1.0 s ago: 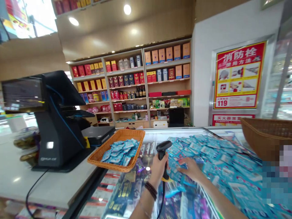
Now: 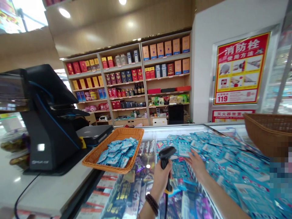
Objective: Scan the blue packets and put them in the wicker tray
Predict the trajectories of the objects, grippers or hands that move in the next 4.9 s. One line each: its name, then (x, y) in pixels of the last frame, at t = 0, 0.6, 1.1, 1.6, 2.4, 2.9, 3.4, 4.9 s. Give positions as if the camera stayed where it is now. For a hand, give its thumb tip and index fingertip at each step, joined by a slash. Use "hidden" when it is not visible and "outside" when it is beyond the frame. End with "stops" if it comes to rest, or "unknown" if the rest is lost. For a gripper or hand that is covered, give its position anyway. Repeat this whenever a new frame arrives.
black handheld barcode scanner: (166, 156) (174, 159) (174, 159) (130, 150) (112, 155) (155, 150) (166, 157) (166, 157)
blue packet: (180, 157) (185, 151) (185, 150) hidden hidden hidden hidden hidden
blue packet: hidden hidden hidden hidden hidden (177, 165) (188, 157) (182, 150)
left hand: (174, 159)/(170, 164) (183, 165)/(178, 169) (182, 165)/(177, 169) (136, 150)/(134, 157) (120, 155)/(117, 164) (162, 151)/(159, 157) (174, 160)/(170, 166) (174, 161)/(170, 166)

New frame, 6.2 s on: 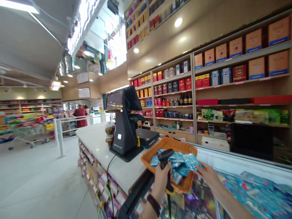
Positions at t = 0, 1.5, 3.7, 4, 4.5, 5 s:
black handheld barcode scanner: (165, 158) (238, 197) hidden (166, 165) (229, 181) (229, 188)
blue packet: hidden (272, 208) (174, 160) (178, 167) stops
left hand: (173, 160)/(169, 167) (261, 211)/(249, 218) unknown
right hand: (193, 165)/(195, 162) (275, 216)/(283, 207) (174, 164)/(174, 159) (205, 174)/(201, 167) outside outside

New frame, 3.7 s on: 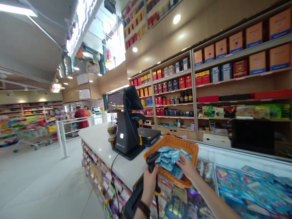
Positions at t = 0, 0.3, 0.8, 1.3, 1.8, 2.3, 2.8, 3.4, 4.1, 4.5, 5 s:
black handheld barcode scanner: hidden (168, 161) (230, 175) (230, 182) (234, 185) (237, 189) (244, 193) (226, 180) (157, 156) (176, 158) (239, 180)
blue packet: (176, 156) (180, 164) (180, 164) (180, 164) (180, 164) (180, 164) (180, 164) (180, 164) hidden hidden hidden
blue packet: hidden hidden hidden hidden (273, 204) (273, 198) (279, 200) (275, 196) (174, 162) hidden hidden
right hand: (176, 161)/(176, 155) (207, 169)/(203, 163) outside outside (288, 213)/(278, 197) (280, 201)/(286, 206) (288, 207)/outside (278, 202)/(290, 208) (178, 157)/(180, 155) (215, 164)/(213, 161) outside

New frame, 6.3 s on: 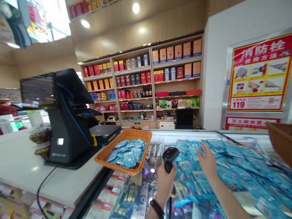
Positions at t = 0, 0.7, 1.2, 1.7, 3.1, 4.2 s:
black handheld barcode scanner: (170, 158) (172, 159) (176, 163) (176, 164) (134, 153) (176, 161)
blue packet: (195, 149) (183, 149) (184, 148) (186, 148) hidden hidden
left hand: (177, 162)/(174, 166) (179, 165)/(176, 169) (182, 170)/(178, 173) (181, 171)/(177, 175) (141, 155)/(137, 163) (184, 166)/(179, 171)
right hand: (196, 149)/(196, 145) (188, 150)/(188, 152) (188, 150)/(192, 152) (189, 148)/(191, 149) (183, 151)/(181, 149) (199, 162)/(203, 161)

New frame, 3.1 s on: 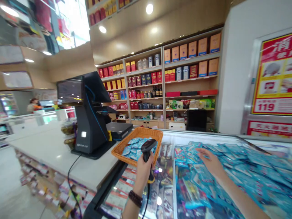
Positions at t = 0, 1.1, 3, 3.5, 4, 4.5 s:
black handheld barcode scanner: (148, 149) (190, 162) (123, 149) (169, 146) (191, 161) (197, 164)
blue packet: hidden hidden hidden hidden (224, 163) (217, 159)
left hand: (155, 152)/(151, 159) (199, 167)/(194, 172) (129, 150)/(126, 158) (177, 150)/(172, 155) (200, 165)/(195, 171) (207, 170)/(201, 175)
right hand: (198, 152)/(195, 150) (215, 166)/(220, 165) (158, 142)/(158, 141) (228, 207)/(213, 174) (220, 163)/(223, 160) (217, 162)/(219, 157)

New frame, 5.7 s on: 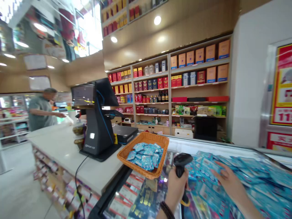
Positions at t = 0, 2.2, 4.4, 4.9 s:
black handheld barcode scanner: (182, 163) (200, 172) (132, 155) (158, 154)
left hand: (189, 167)/(185, 172) (211, 179)/(206, 184) (139, 156)/(136, 165) (166, 157)/(161, 165)
right hand: (206, 166)/(206, 161) (232, 180)/(236, 180) unknown

